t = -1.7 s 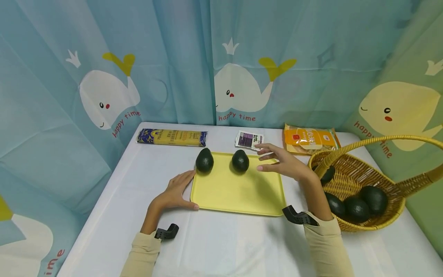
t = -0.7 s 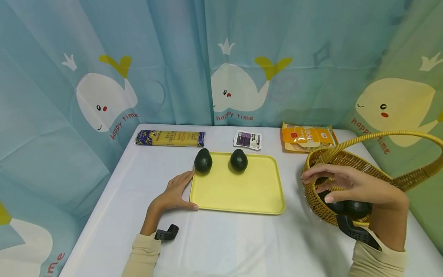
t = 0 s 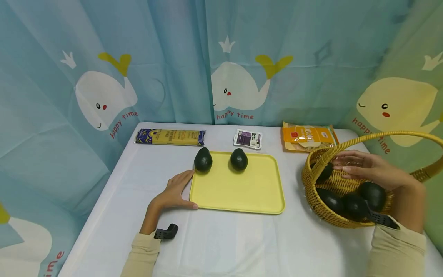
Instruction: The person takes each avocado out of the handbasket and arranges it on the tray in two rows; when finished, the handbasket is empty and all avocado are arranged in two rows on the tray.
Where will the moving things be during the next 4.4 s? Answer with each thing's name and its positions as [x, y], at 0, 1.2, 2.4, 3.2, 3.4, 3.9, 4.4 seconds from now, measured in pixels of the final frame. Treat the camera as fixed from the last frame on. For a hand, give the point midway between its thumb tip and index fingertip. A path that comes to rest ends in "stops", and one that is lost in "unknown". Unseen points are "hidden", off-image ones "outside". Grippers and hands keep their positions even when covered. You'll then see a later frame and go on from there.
dark green avocado: [325, 171] [325, 171] [325, 175] [325, 174] [327, 171] [330, 170] [336, 174]
right hand: [350, 162] [337, 168] [325, 165] [328, 164] [329, 162] [335, 159] [344, 163]

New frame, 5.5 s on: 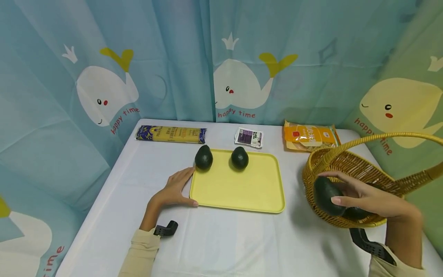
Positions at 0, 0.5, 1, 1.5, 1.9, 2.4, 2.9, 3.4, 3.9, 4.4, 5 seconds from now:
dark green avocado: [329, 195] [304, 187] [282, 174] [273, 165] [271, 164] [271, 161] stops
right hand: [335, 185] [310, 179] [288, 167] [280, 159] [277, 158] [275, 152] [274, 157] [278, 155] [279, 156] [280, 156] [283, 155]

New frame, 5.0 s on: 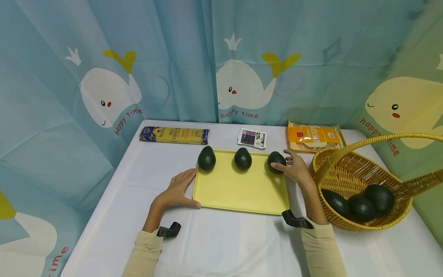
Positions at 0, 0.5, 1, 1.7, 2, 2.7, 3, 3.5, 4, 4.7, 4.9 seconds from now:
right hand: [287, 156] [292, 152] [294, 149] [302, 188] [319, 197] [347, 189] [348, 185] [342, 183] [339, 186] [337, 192] [336, 192]

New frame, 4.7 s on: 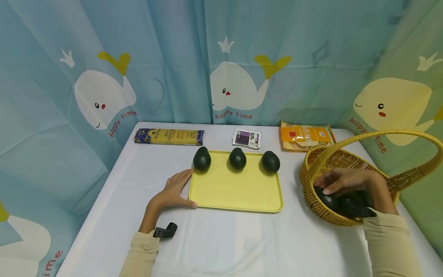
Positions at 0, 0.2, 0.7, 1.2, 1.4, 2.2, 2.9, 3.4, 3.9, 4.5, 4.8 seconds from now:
dark green avocado: [327, 198] [327, 197] [327, 196] [325, 194] [325, 193] [323, 185] [330, 179] [335, 186] [319, 191] [282, 191] [262, 188]
right hand: [329, 189] [328, 189] [326, 187] [326, 187] [326, 187] [330, 174] [337, 170] [343, 174] [326, 181] [290, 182] [269, 181]

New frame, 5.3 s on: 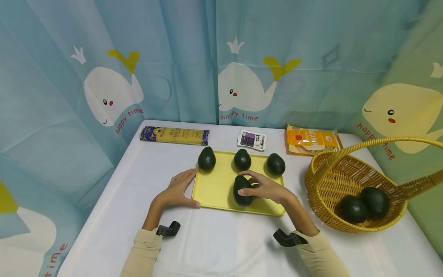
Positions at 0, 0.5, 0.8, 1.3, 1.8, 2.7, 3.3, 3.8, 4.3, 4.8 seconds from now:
dark green avocado: [243, 190] [223, 190] [213, 189] [205, 189] [202, 189] stops
right hand: [248, 184] [230, 183] [222, 184] [213, 183] [211, 183] [212, 187] stops

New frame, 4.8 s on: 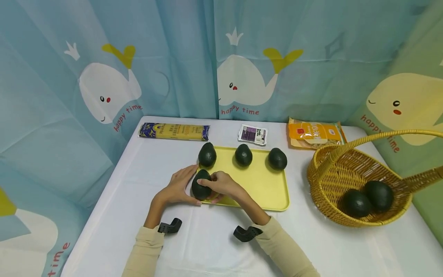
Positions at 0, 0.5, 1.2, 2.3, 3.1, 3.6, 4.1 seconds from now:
right hand: [210, 184] [213, 182] [220, 178] [277, 186] [345, 185] [369, 171] [377, 176]

